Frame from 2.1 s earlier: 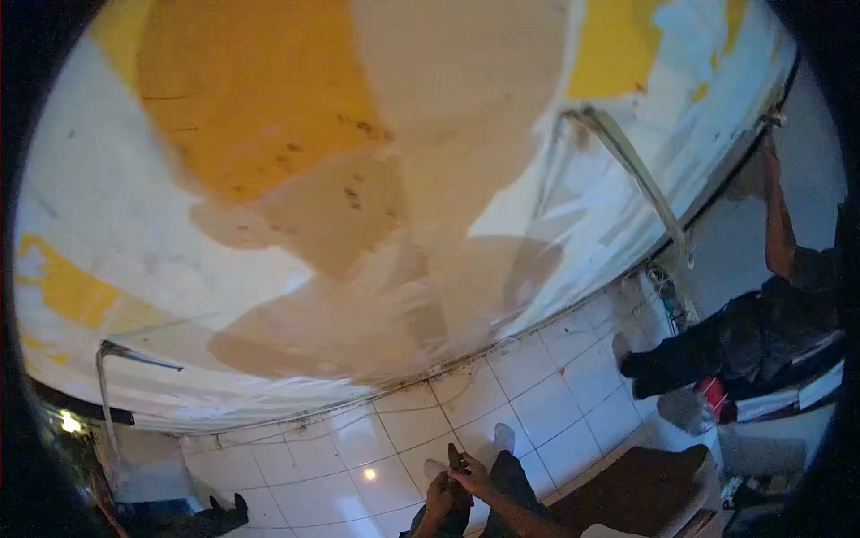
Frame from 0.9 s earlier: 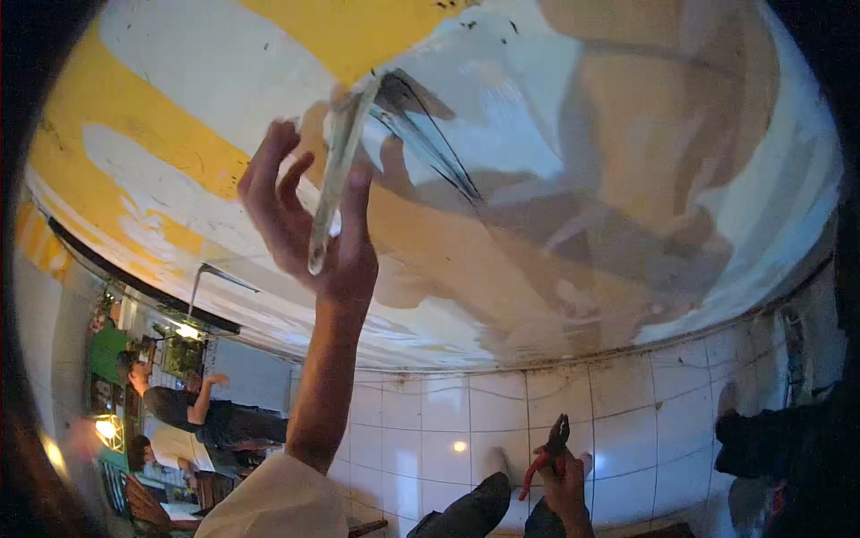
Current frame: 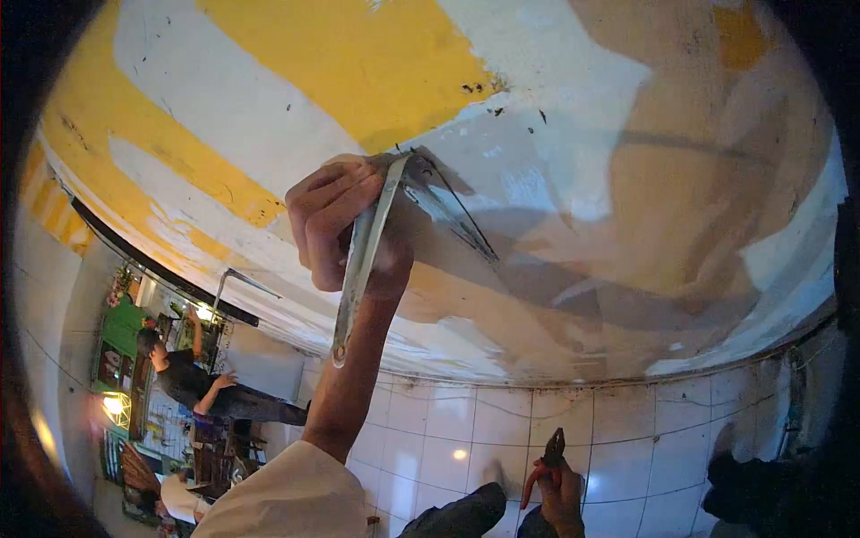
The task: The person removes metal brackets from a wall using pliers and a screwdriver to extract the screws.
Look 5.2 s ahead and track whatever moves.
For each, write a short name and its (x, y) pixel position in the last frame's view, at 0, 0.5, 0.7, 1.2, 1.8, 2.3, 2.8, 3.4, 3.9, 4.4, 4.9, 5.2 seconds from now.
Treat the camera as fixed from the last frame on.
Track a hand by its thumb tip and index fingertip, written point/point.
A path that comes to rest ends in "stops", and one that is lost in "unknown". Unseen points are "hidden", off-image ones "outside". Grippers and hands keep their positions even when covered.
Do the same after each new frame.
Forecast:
red-handled pliers: (551, 463) (550, 445) (535, 449) (429, 455) (323, 390) (342, 387) (328, 384) (282, 318) (276, 315) (277, 317) (276, 318) (286, 320)
black-handled screwdriver: hidden hidden hidden hidden hidden (214, 311) (225, 303) (252, 339) (243, 336) (212, 311) (223, 293) (226, 293)
left hand: (378, 178)/(366, 184) (522, 444)/(526, 424) (513, 466)/(523, 461) (419, 472)/(438, 465) (319, 423)/(325, 419) (238, 291)/(225, 294) (245, 289)/(238, 297) (267, 344)/(265, 345) (252, 337)/(254, 338) (235, 301)/(226, 306) (262, 279)/(232, 278) (257, 276)/(232, 275)
right hand: (542, 475)/(536, 466) (543, 461)/(541, 452) (527, 465)/(530, 458) (404, 460)/(414, 442) (313, 397)/(327, 374) (327, 411)/(344, 383) (320, 408)/(325, 383) (277, 345)/(276, 318) (267, 338)/(268, 324) (268, 334)/(270, 325) (267, 337)/(268, 325) (280, 338)/(283, 327)

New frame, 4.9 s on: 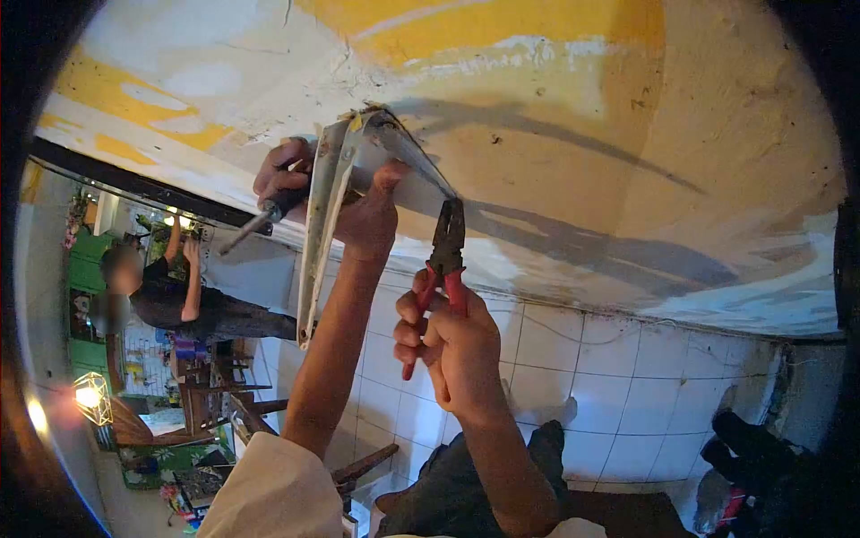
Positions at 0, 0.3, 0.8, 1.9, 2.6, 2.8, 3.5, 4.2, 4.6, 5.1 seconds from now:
red-handled pliers: (445, 269) (448, 266) (434, 260) (443, 268) (443, 263) (432, 255) (434, 261) (428, 256) (425, 254) (444, 257)
black-handled screwdriver: (273, 211) (279, 209) (281, 207) (296, 213) (292, 212) (293, 214) (291, 206) (209, 214) (212, 206) (362, 282)
left hand: (414, 169)/(301, 165) (396, 157)/(292, 155) (396, 150)/(284, 155) (405, 150)/(306, 165) (377, 137)/(305, 157) (383, 140)/(310, 155) (397, 149)/(304, 154) (311, 129)/(252, 171) (330, 111)/(256, 160) (405, 274)/(390, 273)
right hand: (424, 319)/(417, 285) (434, 306)/(440, 281) (405, 304)/(409, 277) (417, 319)/(416, 290) (422, 304)/(420, 286) (407, 303)/(411, 280) (431, 307)/(400, 266) (437, 317)/(380, 259) (412, 311)/(395, 279) (432, 284)/(423, 294)

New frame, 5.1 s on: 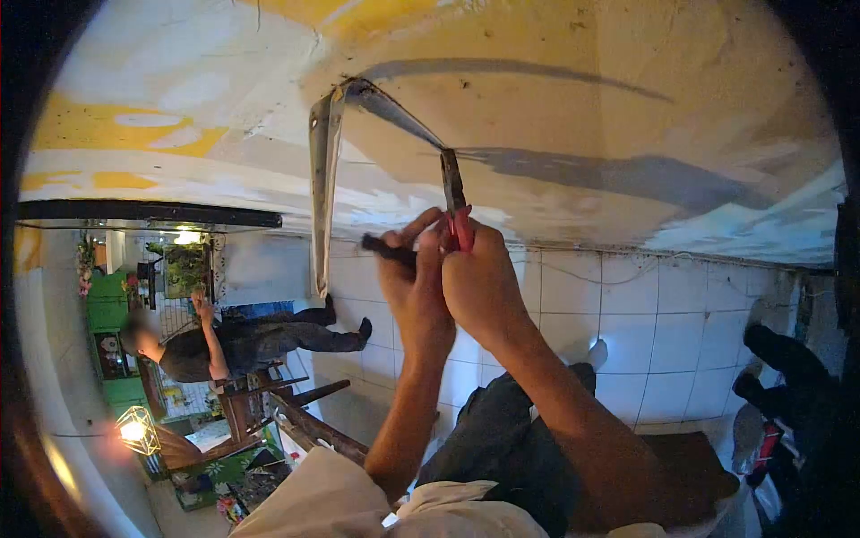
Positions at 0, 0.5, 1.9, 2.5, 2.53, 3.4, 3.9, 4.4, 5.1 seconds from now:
red-handled pliers: (458, 213) (455, 221) (455, 212) (449, 217) (450, 215) (448, 216) (449, 214) (450, 242) (468, 231)
black-handled screwdriver: (386, 249) (373, 233) (401, 225) (369, 225) (369, 222) (367, 225) (275, 173) (261, 183) (252, 184)
left hand: (425, 234)/(410, 236) (439, 228)/(431, 226) (419, 226)/(448, 221) (392, 224)/(407, 236) (396, 224)/(410, 234) (406, 221)/(417, 215) (276, 170)/(304, 156) (291, 174)/(305, 164) (314, 178)/(285, 166)
right hand: (451, 239)/(444, 250) (444, 280)/(425, 246) (442, 268)/(432, 258) (442, 278)/(420, 239) (438, 277)/(420, 241) (435, 261)/(427, 237) (435, 253)/(431, 247) (451, 313)/(417, 261) (464, 303)/(437, 259)

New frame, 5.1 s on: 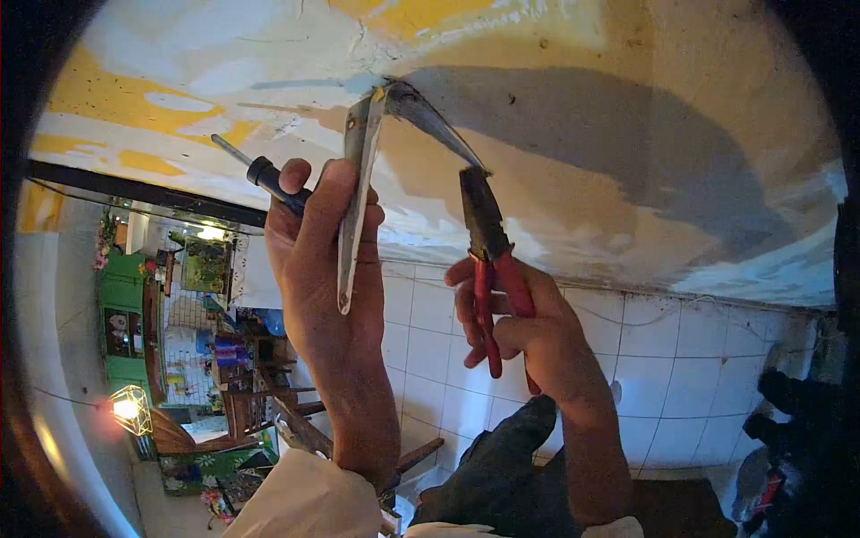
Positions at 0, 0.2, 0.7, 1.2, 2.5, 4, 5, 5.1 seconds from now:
red-handled pliers: (492, 254) (493, 266) (539, 312) (583, 351) (506, 384) (468, 353) (536, 359) (539, 353)
black-handled screwdriver: (263, 175) (255, 161) (395, 260) (549, 346) (493, 390) hidden hidden hidden
left hand: (329, 177)/(301, 162) (312, 169)/(294, 155) (380, 262)/(426, 265) (556, 351)/(567, 325) (468, 362)/(473, 362) (358, 152)/(304, 131) (355, 125)/(353, 114) (360, 117)/(352, 110)
right hand: (480, 332)/(456, 281) (486, 336)/(462, 289) (517, 352)/(514, 324) (545, 375)/(560, 348) (488, 406)/(489, 392) (445, 374)/(452, 356) (508, 376)/(516, 360) (512, 370)/(519, 355)

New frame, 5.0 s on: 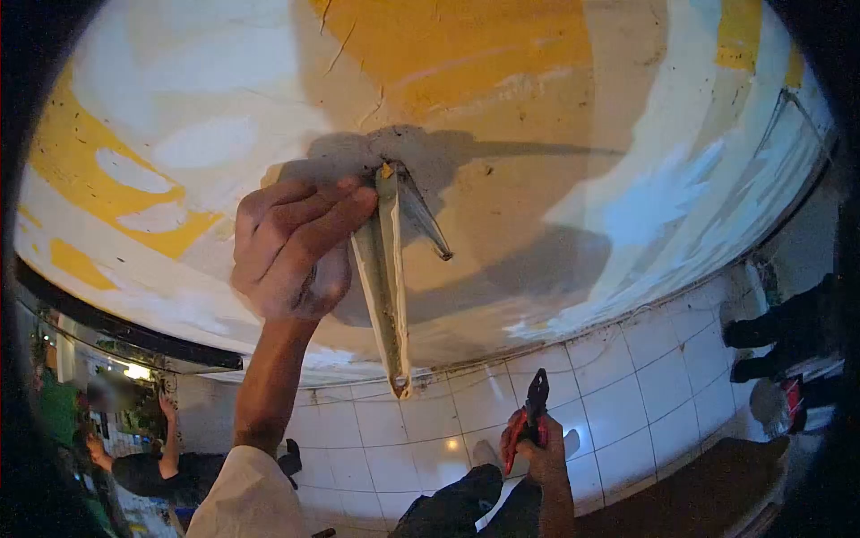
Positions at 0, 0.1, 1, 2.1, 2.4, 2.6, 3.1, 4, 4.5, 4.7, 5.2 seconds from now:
red-handled pliers: (532, 414) (533, 408) (508, 403) (522, 391) (501, 374) (492, 373) (484, 381) (463, 430) stops
black-handled screwdriver: hidden hidden (497, 411) (519, 408) (496, 387) (490, 391) (481, 359) (463, 296) stops
left hand: (351, 212)/(366, 194) (353, 205)/(360, 192) (474, 396)/(488, 378) (421, 248)/(328, 201) (433, 280)/(326, 251) (483, 376)/(493, 370) (464, 375)/(482, 370) (450, 406)/(466, 413) (447, 413)/(459, 418) stops
right hand: (514, 440)/(514, 424) (515, 434)/(515, 419) (504, 439)/(490, 413) (518, 429)/(500, 407) (494, 414)/(480, 394) (489, 414)/(477, 393) (495, 414)/(495, 407) (458, 308)/(462, 283) (459, 302)/(465, 277) (457, 306)/(462, 284) (456, 303)/(462, 284)

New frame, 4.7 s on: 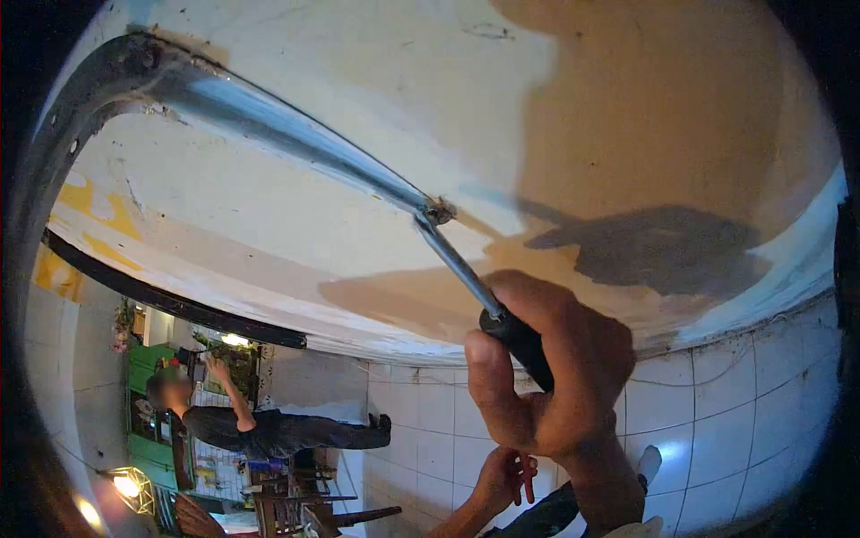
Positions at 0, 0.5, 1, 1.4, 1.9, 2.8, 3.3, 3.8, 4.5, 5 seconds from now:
red-handled pliers: (524, 471) (527, 466) (520, 454) (523, 461) (523, 459) (527, 459) (514, 455) (528, 460) (507, 463) (563, 454)
black-handled screwdriver: (499, 320) (505, 314) (505, 308) (539, 318) (508, 308) (516, 293) (512, 279) (526, 297) (537, 347) (575, 434)
left hand: (514, 446)/(530, 455) (517, 446)/(532, 453) (514, 447)/(530, 447) (518, 451)/(534, 452) (518, 449)/(532, 452) (520, 451)/(534, 453) (509, 445)/(522, 448) (526, 452)/(539, 454) (495, 454)/(516, 452) (546, 446)/(580, 440)
right hand: (471, 339)/(491, 290) (481, 328)/(500, 288) (478, 320)/(527, 298) (505, 326)/(561, 303) (491, 312)/(524, 291) (506, 295)/(538, 284) (501, 289)/(531, 278) (524, 299)/(542, 291) (512, 356)/(556, 328) (572, 486)/(590, 461)

